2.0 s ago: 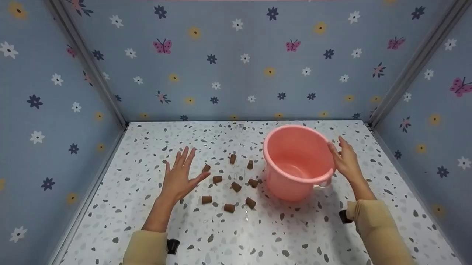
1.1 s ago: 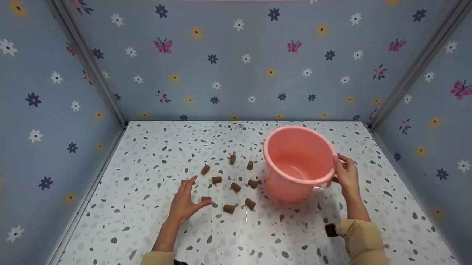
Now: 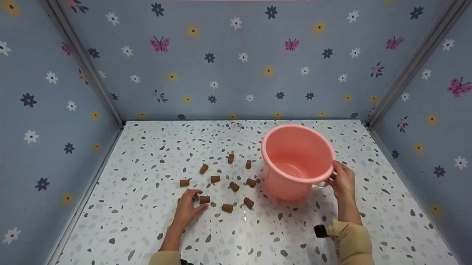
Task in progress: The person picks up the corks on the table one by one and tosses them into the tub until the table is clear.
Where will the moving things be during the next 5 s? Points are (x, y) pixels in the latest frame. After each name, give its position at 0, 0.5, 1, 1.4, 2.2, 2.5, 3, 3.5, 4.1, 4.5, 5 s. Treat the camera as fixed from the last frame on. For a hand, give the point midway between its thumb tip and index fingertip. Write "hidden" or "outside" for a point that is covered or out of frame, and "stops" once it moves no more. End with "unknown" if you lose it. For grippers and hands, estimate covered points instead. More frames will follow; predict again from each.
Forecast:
brown cork: (204, 199) (205, 200) (205, 199) (206, 194) (221, 180) (233, 175) (257, 171) (275, 165) (287, 154) hidden hidden
left hand: (200, 195) (199, 196) (199, 196) (200, 192) (217, 178) (228, 174) (252, 169) (270, 163) (280, 153) (280, 146) (270, 145)

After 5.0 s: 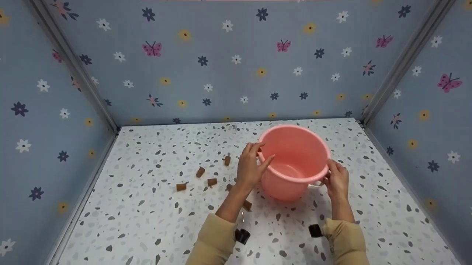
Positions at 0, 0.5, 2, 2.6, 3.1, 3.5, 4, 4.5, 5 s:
brown cork: (225, 210) (225, 210) (225, 210) (225, 210) (225, 210) (225, 210) (225, 209) (226, 203) (232, 190)
left hand: (264, 146) (255, 156) (222, 191) (221, 204) (221, 206) (221, 207) (221, 206) (222, 200) (228, 187)

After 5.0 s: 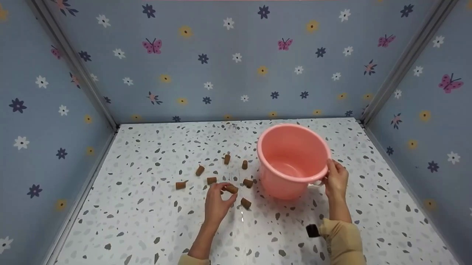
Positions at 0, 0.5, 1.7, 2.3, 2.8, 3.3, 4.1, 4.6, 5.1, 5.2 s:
brown cork: (232, 189) (241, 170) (280, 157) hidden hidden hidden hidden hidden hidden hidden
left hand: (228, 186) (239, 168) (276, 146) (272, 144) (260, 147) (247, 156) (243, 179) (241, 189) (242, 196) (242, 197)

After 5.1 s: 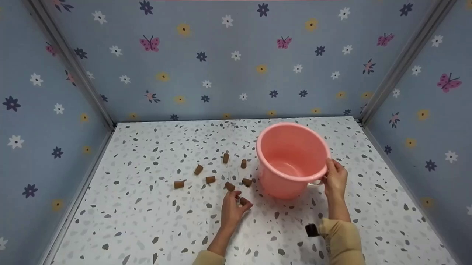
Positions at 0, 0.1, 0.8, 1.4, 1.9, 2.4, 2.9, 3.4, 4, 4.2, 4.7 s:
brown cork: (244, 202) (244, 202) (244, 202) (243, 201) (243, 201) (247, 195) (254, 189) (261, 180) (277, 168) (281, 163) (283, 154)
left hand: (241, 195) (241, 196) (241, 199) (241, 199) (241, 197) (244, 192) (251, 185) (259, 178) (274, 164) (277, 160) (280, 151)

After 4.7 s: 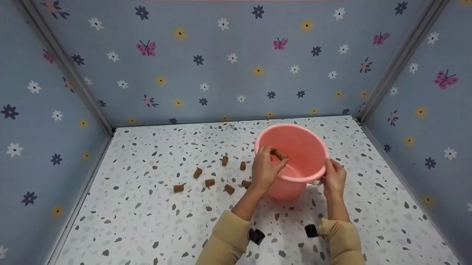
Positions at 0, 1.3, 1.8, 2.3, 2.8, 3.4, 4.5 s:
left hand: (278, 153) (275, 138) (259, 135) (237, 144) (217, 153) (193, 163) (177, 178)

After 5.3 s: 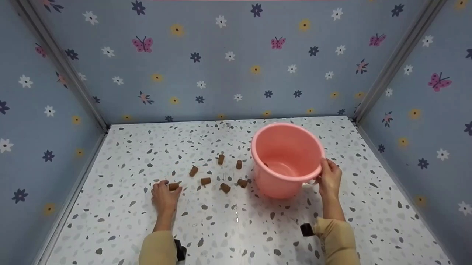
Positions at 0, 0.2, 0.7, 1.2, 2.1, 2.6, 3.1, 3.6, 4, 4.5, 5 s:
brown cork: (173, 186) (173, 186) (173, 185) (175, 178) (196, 161) (213, 154) (234, 149) (259, 150) (270, 153) hidden hidden
left hand: (169, 182) (170, 182) (169, 181) (171, 174) (192, 156) (209, 150) (230, 144) (256, 146) (267, 149) (269, 148) (264, 145)

